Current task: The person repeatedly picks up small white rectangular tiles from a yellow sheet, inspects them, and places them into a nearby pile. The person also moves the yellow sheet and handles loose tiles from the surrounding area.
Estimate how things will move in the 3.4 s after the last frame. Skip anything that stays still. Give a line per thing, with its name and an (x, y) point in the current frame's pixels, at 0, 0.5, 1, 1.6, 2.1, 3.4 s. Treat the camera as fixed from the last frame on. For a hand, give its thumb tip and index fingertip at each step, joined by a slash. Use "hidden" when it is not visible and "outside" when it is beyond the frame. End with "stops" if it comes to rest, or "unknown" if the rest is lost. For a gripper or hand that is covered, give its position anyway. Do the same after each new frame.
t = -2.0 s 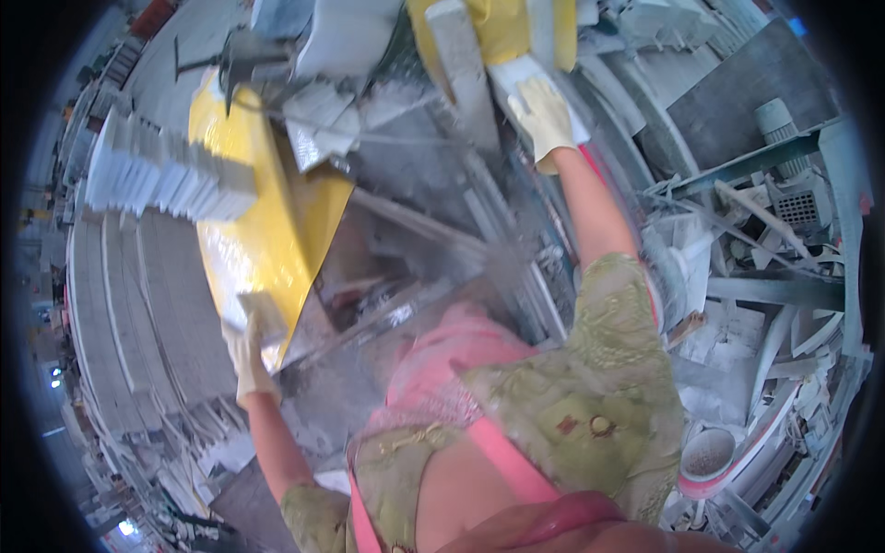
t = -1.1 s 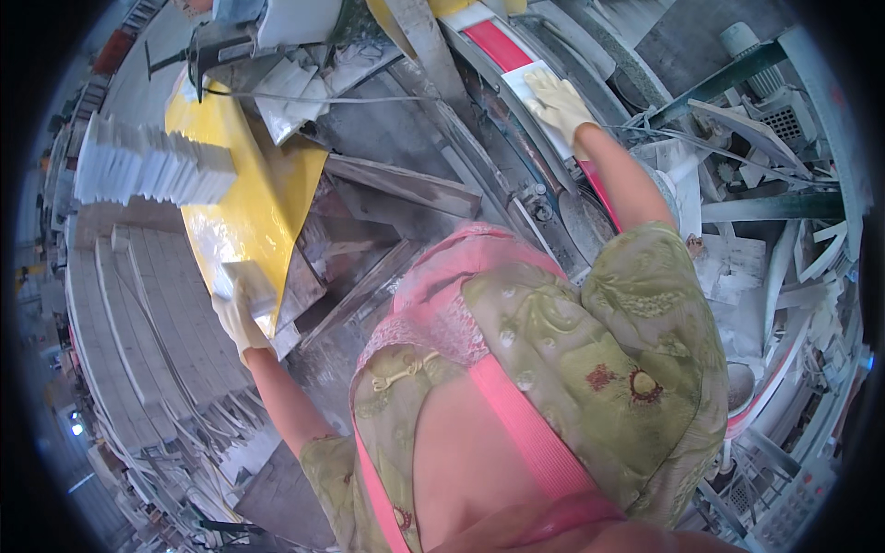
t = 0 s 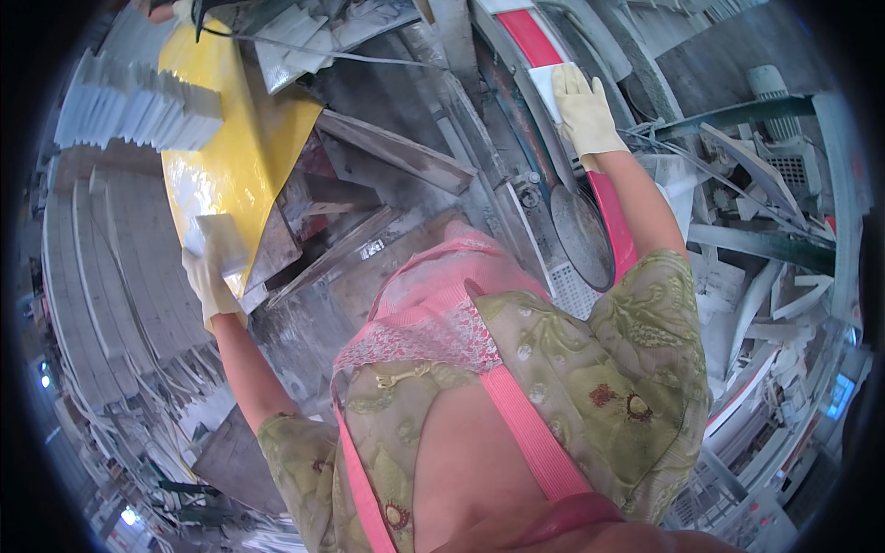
stack of small white tiles: (219, 243) (220, 239) (217, 237) (229, 236) (226, 243) (244, 225)
white square tile: (567, 105) (538, 42) (226, 216) hidden hidden hidden
white square tile: (503, 4) (503, 4) (503, 4) (503, 4) (529, 30) (238, 210)
left hand: (213, 233)/(192, 239) (236, 238)/(206, 224) (219, 245)/(211, 212) (229, 234)/(194, 238) (227, 240)/(190, 248) (243, 205)/(215, 220)
right hand: (563, 113)/(558, 67) (515, 52)/(529, 49) (206, 245)/(221, 201) (453, 19)/(460, 20) (505, 46)/(523, 17) (249, 195)/(263, 192)

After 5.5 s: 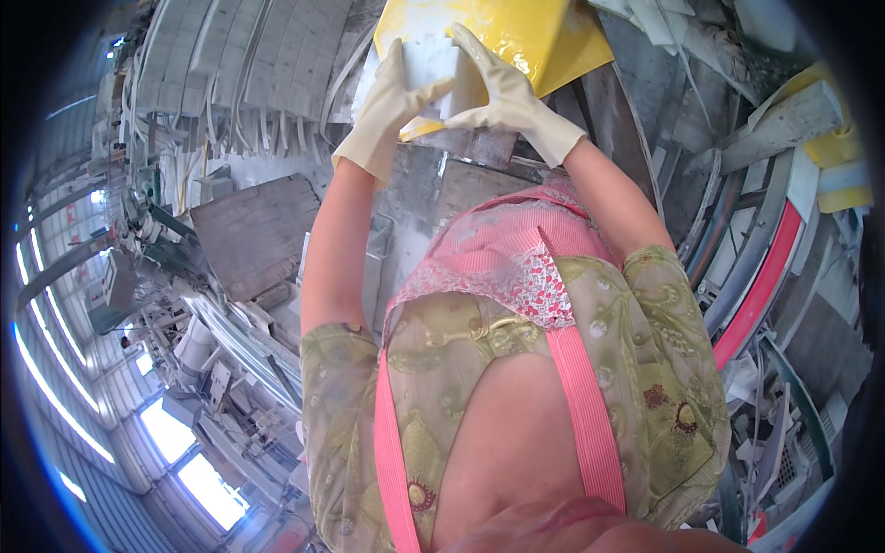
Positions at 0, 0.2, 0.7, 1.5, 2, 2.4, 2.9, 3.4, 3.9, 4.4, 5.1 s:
stack of small white tiles: (437, 72) (438, 76) (437, 74) (435, 90) (431, 96) (429, 92) (442, 79) (463, 67) (455, 70) stops
left hand: (453, 88)/(397, 39) (454, 86)/(398, 41) (467, 90)/(387, 45) (454, 98)/(380, 54) (448, 120)/(371, 72) (453, 117)/(374, 68) (433, 87)/(399, 49) (446, 80)/(418, 39) (447, 80)/(426, 41) (445, 79)/(410, 31) (445, 79)/(422, 30)
right hand: (451, 110)/(462, 28) (455, 58)/(460, 23) (462, 43)/(458, 18) (474, 60)/(471, 39) (477, 78)/(459, 62) (462, 82)/(442, 51) (460, 72)/(457, 37) (467, 63)/(472, 33) (461, 52)/(470, 33) (459, 52)/(464, 32) (462, 44)/(465, 30)

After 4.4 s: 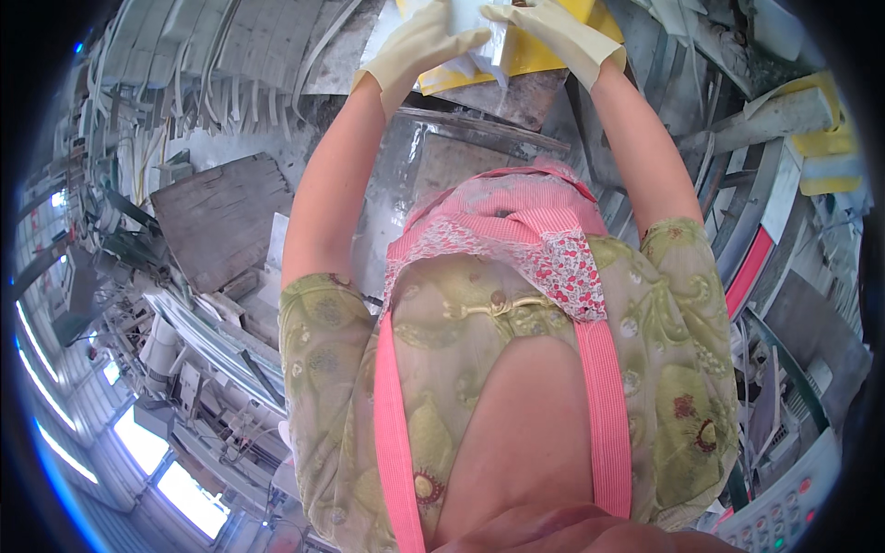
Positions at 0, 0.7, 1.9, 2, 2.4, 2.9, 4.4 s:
stack of small white tiles: (477, 35) (475, 32) (467, 23) (465, 25) (473, 27) (474, 31) (475, 53)
left hand: (474, 35)/outside (473, 36)/outside (472, 38)/outside (471, 38)/outside (469, 36)/outside (480, 38)/outside (504, 35)/outside
right hand: (485, 13)/outside (486, 6)/outside (479, 72)/outside (478, 65)/outside (467, 74)/outside (505, 38)/outside (438, 87)/(488, 48)

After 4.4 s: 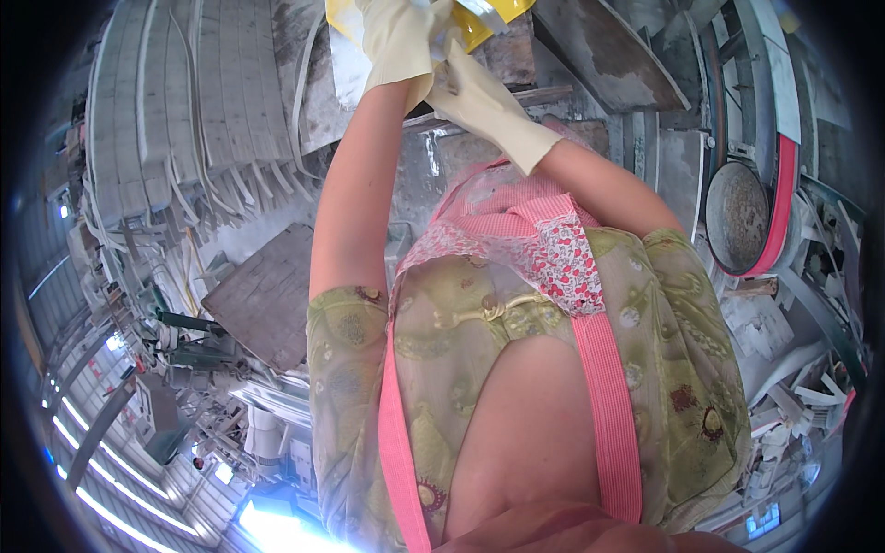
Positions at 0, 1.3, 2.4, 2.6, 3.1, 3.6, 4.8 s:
stack of small white tiles: (431, 35) (420, 40) (413, 45) (417, 32) stops
white tile with grey vein: hidden hidden outside outside outside (283, 69) (290, 110)
left hand: (449, 7)/outside (412, 21)/(346, 1) (417, 14)/outside (421, 12)/outside outside (287, 95)/(288, 77) (300, 120)/(314, 112)
right hand: (417, 82)/(443, 27) outside (406, 39)/outside outside outside (298, 38)/outside (298, 52)/(302, 51)

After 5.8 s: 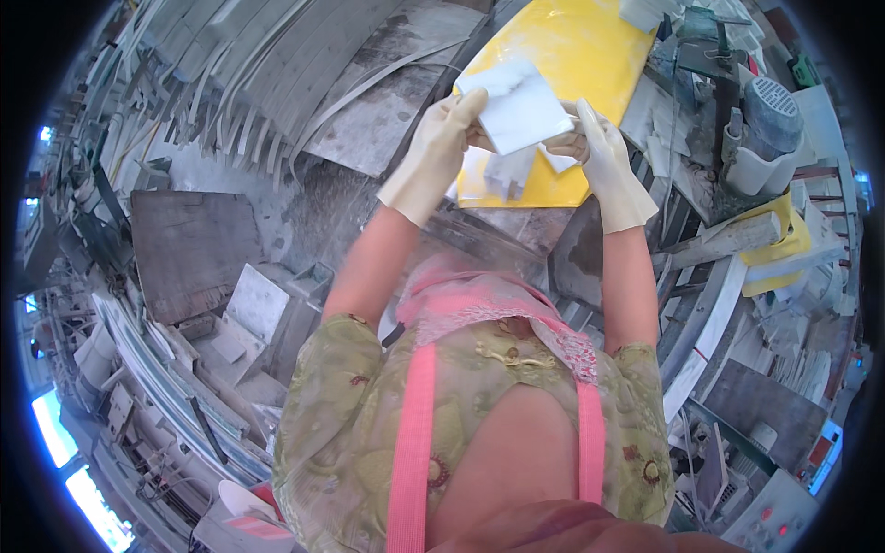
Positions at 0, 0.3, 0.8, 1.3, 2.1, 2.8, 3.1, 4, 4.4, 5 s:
stack of small white tiles: (507, 171) (507, 171) (507, 171) (507, 171) (507, 171) (507, 148) (511, 150) (510, 149) (496, 146) (515, 144)
white tile with grey vein: (514, 105) (567, 77) outside outside hidden hidden hidden hidden hidden hidden
pair of white tiles: (560, 155) (560, 155) (560, 155) (560, 155) (560, 155) (556, 138) (559, 132) (567, 108) (580, 141) (587, 114)
left hand: (484, 94)/(504, 99) (549, 48)/(555, 63) (489, 119)/(469, 94) (479, 129)/(462, 93) (490, 116)/(482, 90) (517, 166)/(460, 112) (514, 163)/(462, 120) (514, 163)/(463, 123) (496, 157)/(454, 116) (516, 148)/(486, 114)
right hand: (577, 101)/(552, 105) (597, 96)/(579, 86) unknown

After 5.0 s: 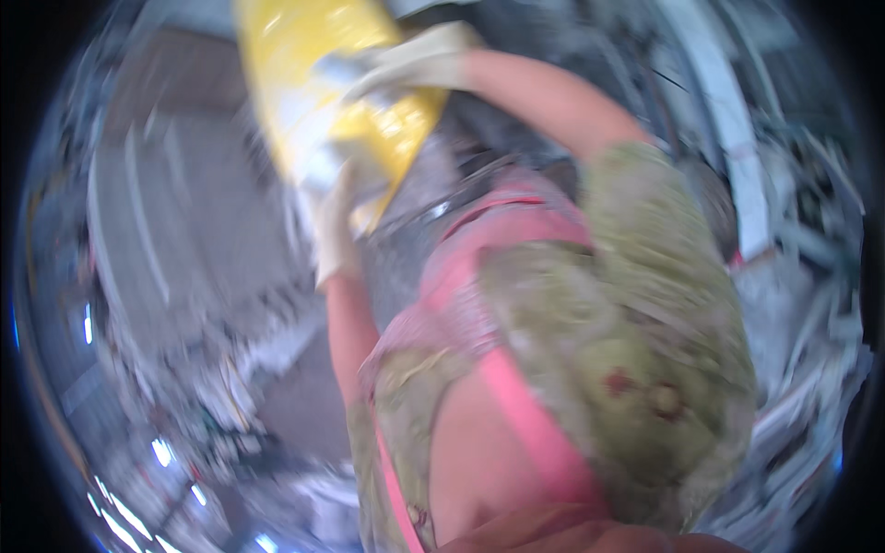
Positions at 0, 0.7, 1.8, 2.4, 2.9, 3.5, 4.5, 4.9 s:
stack of small white tiles: (339, 169) (382, 179) (365, 168) (348, 184) (347, 182) (368, 158) (365, 161) (372, 167)
small bunch of white tiles: hidden (767, 246) (758, 209) (460, 106) (372, 123) hidden hidden hidden
white rectangular tile: hidden hidden hidden (735, 193) (735, 193) (744, 176) (742, 161) (745, 134)
left hand: (351, 160)/(321, 159) (351, 148)/(327, 151) (353, 163)/(326, 157) (367, 151)/(333, 161) (354, 143)/(323, 151) (361, 149)/(321, 148) (344, 151)/(311, 155) (366, 143)/(320, 147)
right hand: (348, 107)/(350, 95) (379, 205)/(354, 172) (731, 198)/(749, 175) (465, 75)/(458, 63) (393, 132)/(388, 122) (744, 158)/(753, 136) (723, 157)/(737, 120) (734, 131)/(744, 109)

